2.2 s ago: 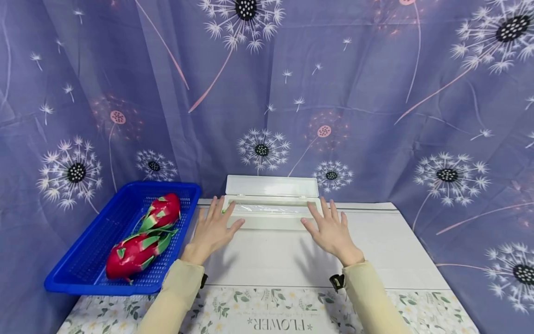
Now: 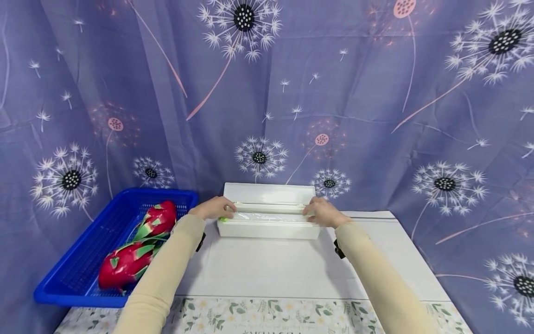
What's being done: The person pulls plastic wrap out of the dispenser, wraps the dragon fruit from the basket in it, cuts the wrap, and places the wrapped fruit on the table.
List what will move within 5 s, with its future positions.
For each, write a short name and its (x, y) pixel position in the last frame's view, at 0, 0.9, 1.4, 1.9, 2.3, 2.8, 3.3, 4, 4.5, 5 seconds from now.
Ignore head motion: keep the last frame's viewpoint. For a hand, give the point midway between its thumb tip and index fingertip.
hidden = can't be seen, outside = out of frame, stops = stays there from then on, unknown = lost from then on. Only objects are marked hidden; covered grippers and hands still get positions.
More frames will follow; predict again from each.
left hand: (238, 214) (238, 211) (238, 209) (239, 207) (240, 210) (239, 210) (235, 208) (227, 202) (229, 199) (232, 199)
right hand: (308, 219) (309, 215) (309, 214) (307, 214) (308, 214) (307, 214) (307, 215) (308, 212) (310, 206) (310, 206)

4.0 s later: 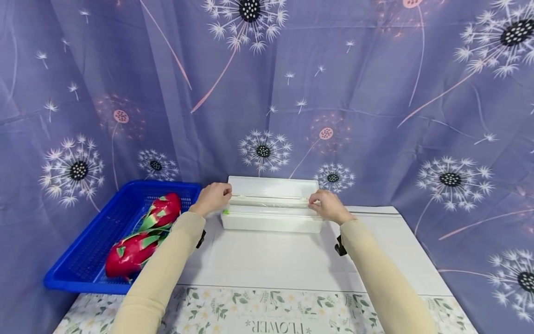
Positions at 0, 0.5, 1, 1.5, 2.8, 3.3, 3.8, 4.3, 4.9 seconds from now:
clear plastic wrap: (272, 204) (271, 203) (273, 203) (273, 203) (273, 196) (273, 192) (274, 189) (275, 183) (276, 178)
left hand: (231, 196) (233, 192) (236, 192) (238, 194) (232, 179) (231, 173) (231, 164) (231, 154) (230, 145)
right hand: (311, 206) (313, 200) (314, 200) (314, 201) (320, 188) (324, 182) (327, 172) (330, 164) (335, 155)

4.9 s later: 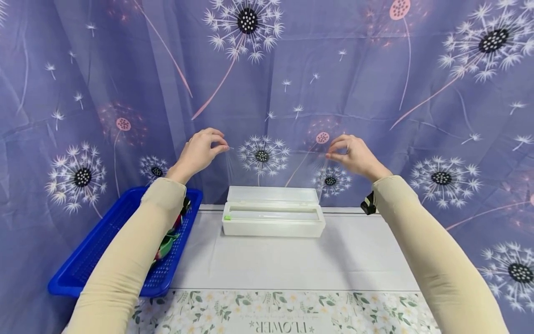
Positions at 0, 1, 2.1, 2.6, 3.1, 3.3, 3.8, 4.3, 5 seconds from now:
clear plastic wrap: (275, 180) (276, 172) (277, 165) (277, 161) (277, 160) (277, 160) (276, 160) (277, 158) (277, 182)
left hand: (231, 149) (230, 134) (227, 121) (227, 115) (224, 113) (224, 114) (223, 112) (221, 110) (208, 174)
right hand: (331, 156) (336, 144) (339, 132) (341, 127) (341, 125) (342, 126) (343, 124) (345, 122) (354, 180)

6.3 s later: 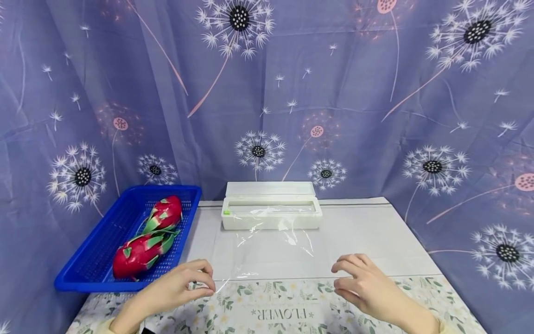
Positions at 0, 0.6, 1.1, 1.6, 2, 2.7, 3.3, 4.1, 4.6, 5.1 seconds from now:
clear plastic wrap: (273, 250) (274, 265) (272, 270) (273, 271) stops
left hand: (216, 294) (226, 319) (223, 331) outside (213, 329) (218, 308) (228, 281) (218, 251) (197, 241) (177, 242)
right hand: (337, 293) (329, 318) (329, 323) (329, 328) (331, 324) (335, 293) (322, 244) (316, 251) stops

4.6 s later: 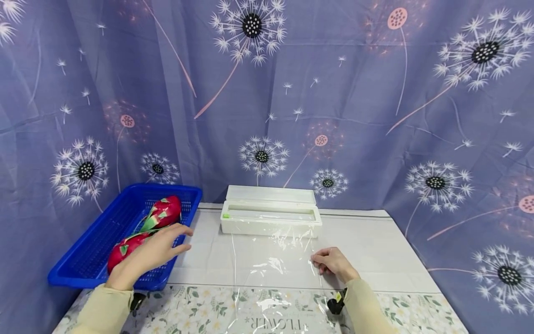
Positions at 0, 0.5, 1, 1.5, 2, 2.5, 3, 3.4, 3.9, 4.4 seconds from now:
red dragon fruit with green leaves: (129, 250) (129, 250) (129, 250) (137, 254) (138, 253) (139, 252) (138, 252) (138, 245) (147, 235) (178, 231)
left hand: (195, 242) (175, 243) (164, 244) (153, 248) (153, 246) (152, 243) (153, 243) (151, 237) (159, 227) (196, 228)

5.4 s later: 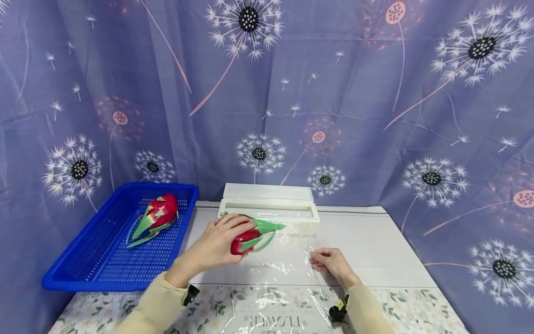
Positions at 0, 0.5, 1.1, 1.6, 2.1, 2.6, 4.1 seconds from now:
clear plastic wrap: (273, 276) (273, 280) (273, 286) stops
red dragon fruit with green leaves: (239, 238) (266, 250) (273, 257) (274, 260) (275, 261) (274, 260) (270, 257)
left hand: (254, 240) (281, 253) (286, 261) (292, 265) (292, 266) (289, 263) (248, 271)

